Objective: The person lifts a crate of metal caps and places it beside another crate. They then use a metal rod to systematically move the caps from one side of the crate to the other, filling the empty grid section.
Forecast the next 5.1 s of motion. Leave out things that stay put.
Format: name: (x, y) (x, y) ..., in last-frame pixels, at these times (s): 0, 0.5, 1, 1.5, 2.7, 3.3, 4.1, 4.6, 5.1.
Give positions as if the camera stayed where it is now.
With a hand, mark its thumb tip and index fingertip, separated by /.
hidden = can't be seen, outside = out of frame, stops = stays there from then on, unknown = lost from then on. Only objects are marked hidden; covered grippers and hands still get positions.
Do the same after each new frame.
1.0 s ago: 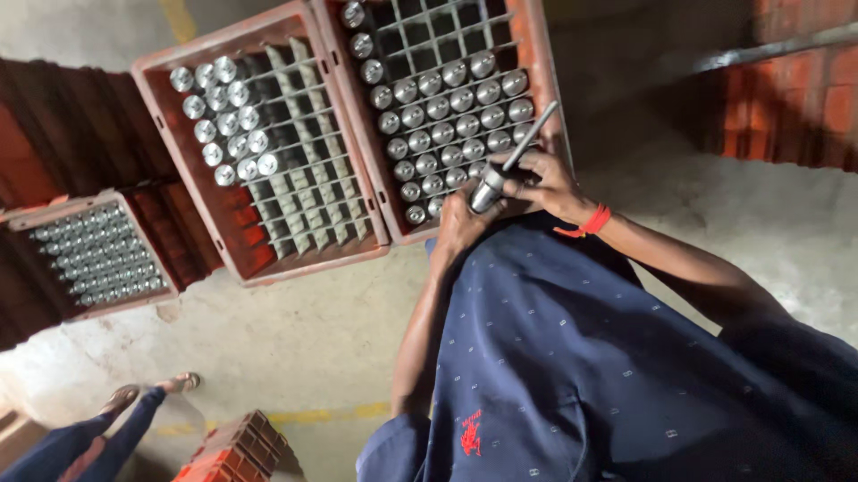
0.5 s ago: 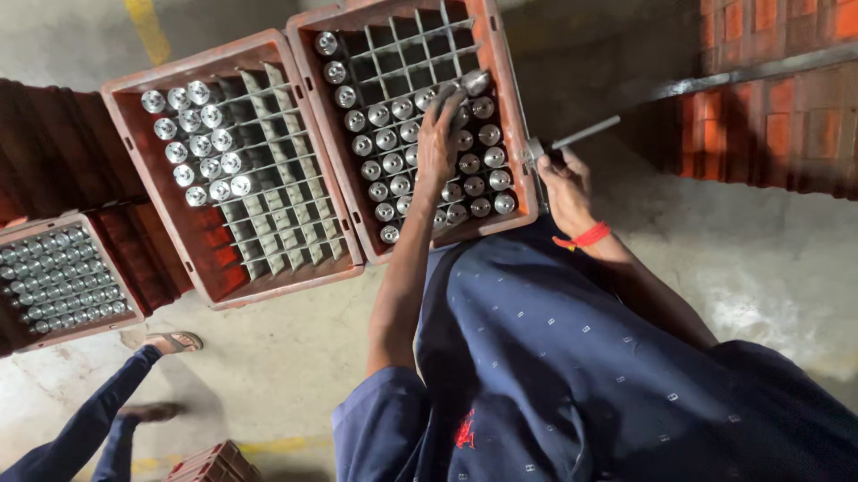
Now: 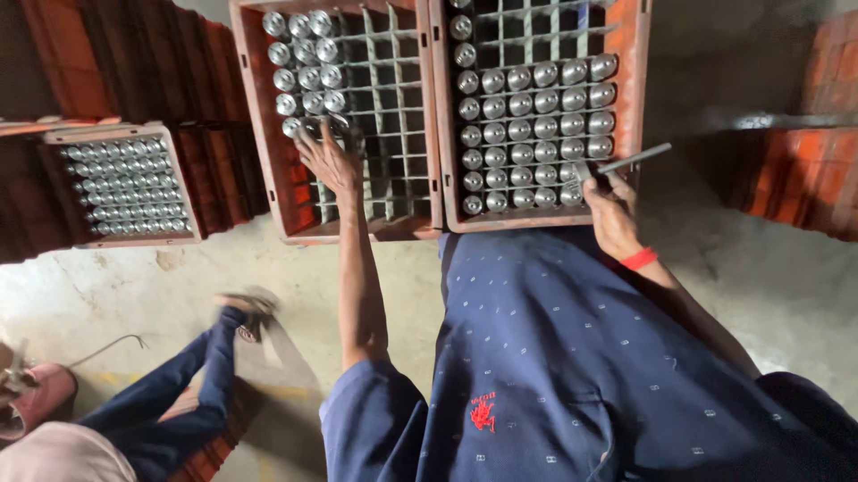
metal rod tool with cylindrical head: (617, 163) (550, 163) (547, 182) (679, 103) (538, 160) (549, 166) (639, 151) (599, 155) (531, 160)
shiny metal cap: (338, 126) (383, 182) (512, 210) (485, 65) (492, 54) stops
shiny metal cap: (314, 126) (314, 126) (314, 126) (314, 126) (385, 182) (511, 210) (491, 26) stops
shiny metal cap: (292, 127) (292, 127) (292, 127) (292, 127) (292, 127) (292, 127) (292, 127) (293, 126) (411, 184)
left hand: (351, 117)/(318, 100) (369, 172)/(376, 162) (524, 225)/(518, 205) (494, 72)/(475, 30) (396, 165)/(396, 168) (523, 225)/(516, 203) (457, 62)/(470, 26) (307, 116)/(275, 105) (434, 188)/(430, 185)
right hand: (586, 180)/(584, 171) (522, 194)/(520, 172) (525, 220)/(519, 192) (635, 127)/(635, 109) (514, 197)/(507, 171) (528, 211)/(518, 182) (603, 174)/(600, 162) (564, 180)/(559, 165) (506, 197)/(502, 175)

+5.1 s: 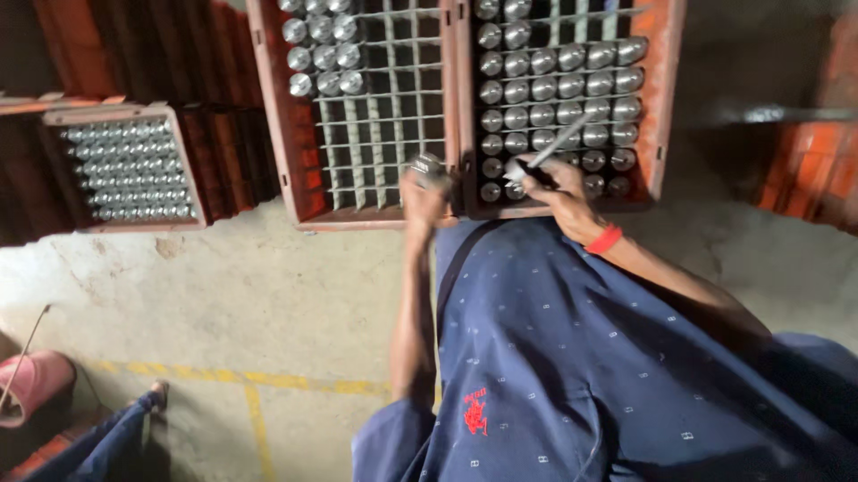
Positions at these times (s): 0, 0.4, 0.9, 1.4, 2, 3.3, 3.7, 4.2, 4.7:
metal rod tool with cylindrical head: (550, 147) (576, 169) (670, 124) (687, 149) (622, 155) (701, 104) (666, 146) (625, 158) (567, 138)
shiny metal cap: (426, 170) (527, 204) (556, 155) outside stops
shiny metal cap: (350, 82) (350, 82) (350, 82) (350, 82) (351, 85) (528, 58) (545, 31) stops
shiny metal cap: (327, 83) (327, 83) (327, 83) (327, 83) (327, 83) (327, 83) (327, 83) (325, 87) (502, 191)
left hand: (449, 175)/(445, 171) (537, 221)/(533, 201) (576, 174)/(561, 140) (497, 20)/outside (363, 75)/(336, 61) (530, 63)/(517, 21) (452, 66)/(450, 42) (341, 93)/(307, 76) (513, 202)/(504, 182)
right hand: (523, 185)/(520, 162) (550, 207)/(543, 174) (632, 154)/(630, 127) (645, 169)/(647, 152) (587, 184)/(588, 157) (647, 131)/(651, 107) (623, 166)/(625, 148) (590, 183)/(592, 159) (536, 181)/(534, 154)

